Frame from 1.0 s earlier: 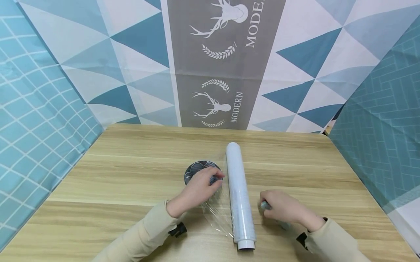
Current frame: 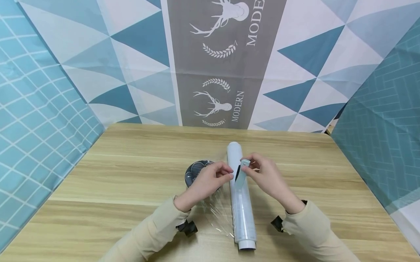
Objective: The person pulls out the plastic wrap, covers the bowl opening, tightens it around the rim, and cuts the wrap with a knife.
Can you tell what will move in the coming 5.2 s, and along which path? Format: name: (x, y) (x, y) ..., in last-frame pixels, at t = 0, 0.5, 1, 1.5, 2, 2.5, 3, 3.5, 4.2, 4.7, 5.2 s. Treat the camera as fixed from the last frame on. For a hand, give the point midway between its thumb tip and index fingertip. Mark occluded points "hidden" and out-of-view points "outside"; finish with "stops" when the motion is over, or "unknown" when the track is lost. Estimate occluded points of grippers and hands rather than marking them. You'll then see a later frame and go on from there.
light blue folding knife: (241, 175) (234, 174) (230, 171) (230, 173) (230, 173) (232, 171) (233, 168) (232, 168) (230, 173) (229, 176) (232, 174)
left hand: (229, 175) (226, 175) (222, 172) (220, 174) (219, 173) (216, 171) (214, 169) (211, 167) (210, 168) (212, 168) (216, 163)
right hand: (239, 166) (232, 164) (228, 167) (227, 170) (228, 170) (228, 169) (228, 170) (228, 173) (229, 176) (229, 178) (231, 180)

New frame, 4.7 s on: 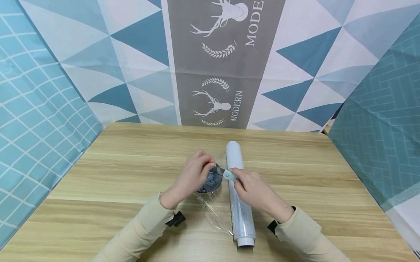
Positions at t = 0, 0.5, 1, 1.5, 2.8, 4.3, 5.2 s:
light blue folding knife: (228, 175) (231, 173) (237, 155) (231, 152) (226, 153) (228, 160) (232, 168)
left hand: (211, 167) (216, 161) (211, 143) (212, 150) (212, 154) (216, 152) (217, 150)
right hand: (228, 176) (230, 178) (235, 160) (228, 154) (222, 154) (225, 162) (230, 170)

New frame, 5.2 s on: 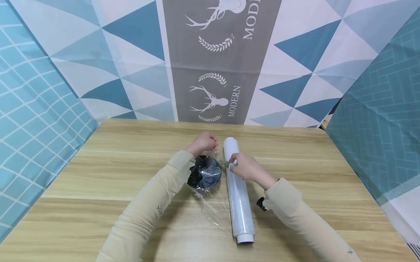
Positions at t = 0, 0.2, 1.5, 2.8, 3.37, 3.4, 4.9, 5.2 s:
light blue folding knife: (230, 165) (232, 168) (235, 190) (237, 223) (240, 244) (241, 254) (268, 179) (271, 180)
left hand: (214, 146) (214, 146) (213, 145) (213, 144) (212, 144) (212, 144) (201, 147) (199, 150)
right hand: (228, 167) (228, 170) (231, 192) (233, 225) (234, 253) (234, 256) (263, 182) (267, 181)

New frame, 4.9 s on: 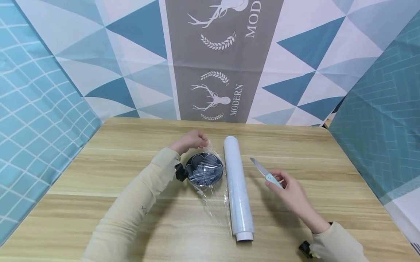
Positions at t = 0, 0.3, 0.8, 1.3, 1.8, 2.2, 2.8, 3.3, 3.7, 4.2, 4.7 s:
light blue folding knife: (270, 178) (273, 178) (279, 191) stops
clear plastic wrap sheet: (210, 183) (210, 182) (210, 183) (210, 183) (209, 184) (210, 183) (209, 183) (208, 182) (207, 181) (205, 179) (203, 174)
left hand: (203, 146) (201, 148) (201, 153) (202, 154) (201, 153) (205, 146) (210, 154) (209, 155) (208, 154) (206, 154) (201, 152)
right hand: (265, 180) (269, 179) (274, 190) (275, 193) (273, 188) (242, 173) (220, 161) (217, 167) (211, 172) stops

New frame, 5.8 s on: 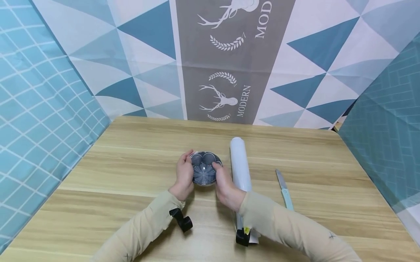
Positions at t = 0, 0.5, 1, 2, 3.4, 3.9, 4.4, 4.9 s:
light blue folding knife: (285, 192) (285, 192) (285, 192) (285, 192) (286, 195) (286, 193) (282, 177) (260, 169)
roll of plastic wrap: (243, 188) (243, 188) (243, 188) (247, 191) (267, 192) stops
left hand: (187, 155) (185, 159) (183, 163) (191, 151) (232, 173) (236, 177) (232, 171) (229, 159)
right hand: (209, 163) (210, 161) (212, 158) (221, 153) (282, 195) (283, 192) (277, 175) (257, 170)

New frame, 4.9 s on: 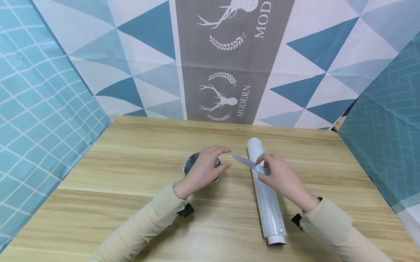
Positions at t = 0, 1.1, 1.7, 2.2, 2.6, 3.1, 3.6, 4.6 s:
light blue folding knife: (259, 169) (241, 170) (241, 167) (243, 164) (241, 163) (238, 160) (236, 162) (270, 170)
left hand: (228, 158) (221, 165) (220, 160) (219, 156) (219, 155) (223, 160) (227, 165) (224, 168)
right hand: (257, 170) (237, 171) (237, 167) (239, 161) (239, 157) (241, 151) (241, 150) (262, 152)

